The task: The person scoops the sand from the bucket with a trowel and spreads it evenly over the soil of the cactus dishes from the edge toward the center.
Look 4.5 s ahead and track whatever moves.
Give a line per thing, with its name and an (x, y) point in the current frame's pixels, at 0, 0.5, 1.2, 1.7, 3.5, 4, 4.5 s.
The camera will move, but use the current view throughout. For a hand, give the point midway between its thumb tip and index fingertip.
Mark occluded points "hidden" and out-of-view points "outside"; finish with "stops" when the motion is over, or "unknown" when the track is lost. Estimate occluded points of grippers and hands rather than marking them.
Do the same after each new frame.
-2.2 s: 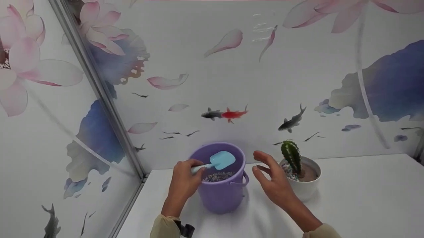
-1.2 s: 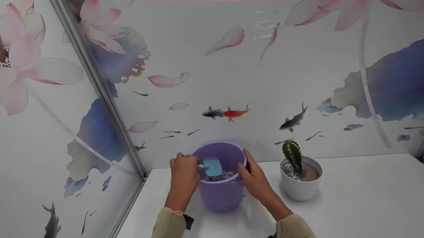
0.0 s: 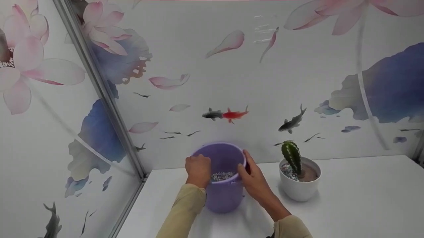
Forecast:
light blue trowel: hidden hidden hidden hidden hidden (211, 178) (220, 177)
left hand: (208, 167) (209, 167) (211, 167) (209, 173) (209, 177) (215, 179) (217, 178)

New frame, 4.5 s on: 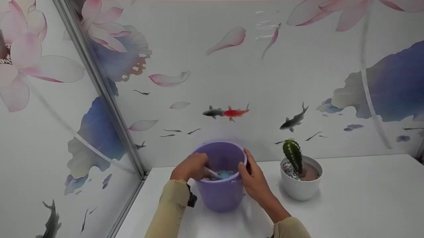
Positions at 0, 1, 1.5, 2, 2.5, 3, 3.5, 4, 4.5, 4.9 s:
light blue trowel: (220, 175) (219, 171) (218, 166) (219, 165) (219, 164) (221, 163) (225, 164) (235, 164) (248, 165) (259, 166)
left hand: (217, 177) (211, 170) (209, 167) (210, 167) (210, 167) (212, 167) (216, 168) (226, 168) (239, 169) (249, 169)
right hand: (246, 155) (246, 156) (245, 155) (245, 156) (245, 156) (252, 167) (273, 172) (305, 166) (316, 164) (314, 170)

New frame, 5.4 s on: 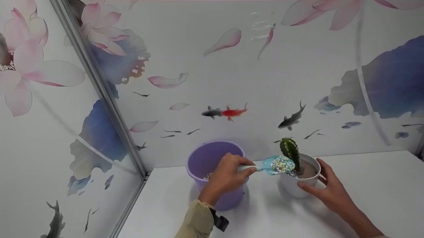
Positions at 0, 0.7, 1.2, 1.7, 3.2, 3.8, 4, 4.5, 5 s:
light blue trowel: (268, 166) (273, 170) stops
left hand: (258, 169) (265, 171) (267, 171) stops
right hand: (310, 170) (310, 170) (309, 170) (308, 171) (306, 172) (309, 172) (308, 172) (303, 174) (300, 175)

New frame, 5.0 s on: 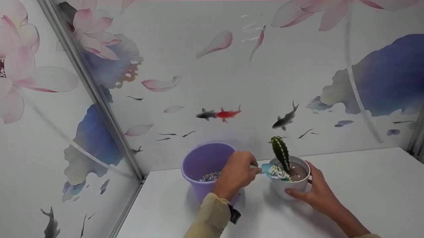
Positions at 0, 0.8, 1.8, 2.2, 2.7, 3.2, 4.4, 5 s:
light blue trowel: (270, 170) (272, 173) (271, 172) (270, 172) (272, 174) (272, 174) (278, 175) (274, 173)
left hand: (263, 170) (265, 172) (264, 171) (263, 172) (264, 173) (265, 173) (271, 172) (267, 170)

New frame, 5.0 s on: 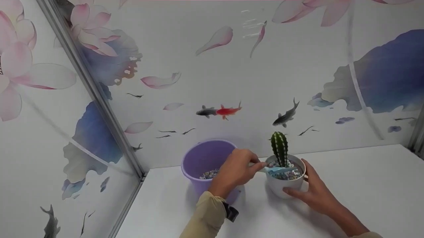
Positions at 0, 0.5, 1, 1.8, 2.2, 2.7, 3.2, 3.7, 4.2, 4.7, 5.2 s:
light blue trowel: (275, 170) (266, 165) (251, 159) (233, 157) (240, 159) (249, 160) (253, 162) (255, 163) (257, 161) (257, 157) (248, 154)
left hand: (267, 167) (256, 165) (241, 162) (225, 163) (231, 164) (240, 163) (243, 164) (247, 162) (249, 160) (249, 157) (239, 154)
right hand: (293, 172) (297, 174) (296, 174) (298, 163) (295, 167) (295, 168) (296, 168) stops

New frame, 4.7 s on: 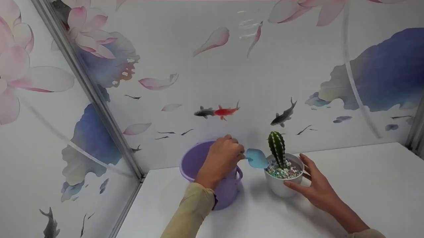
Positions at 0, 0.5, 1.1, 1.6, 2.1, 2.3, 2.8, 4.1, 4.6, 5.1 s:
light blue trowel: (254, 157) (246, 154) (228, 152) (217, 156) (213, 160) (214, 161) (215, 163) (209, 172) (206, 175) (202, 177)
left hand: (247, 157) (237, 154) (218, 157) (207, 161) (205, 165) (205, 166) (208, 167) (206, 172) unknown
right hand: (295, 166) (297, 165) (297, 166) (298, 159) (280, 163) (269, 163) (241, 161) (235, 155) stops

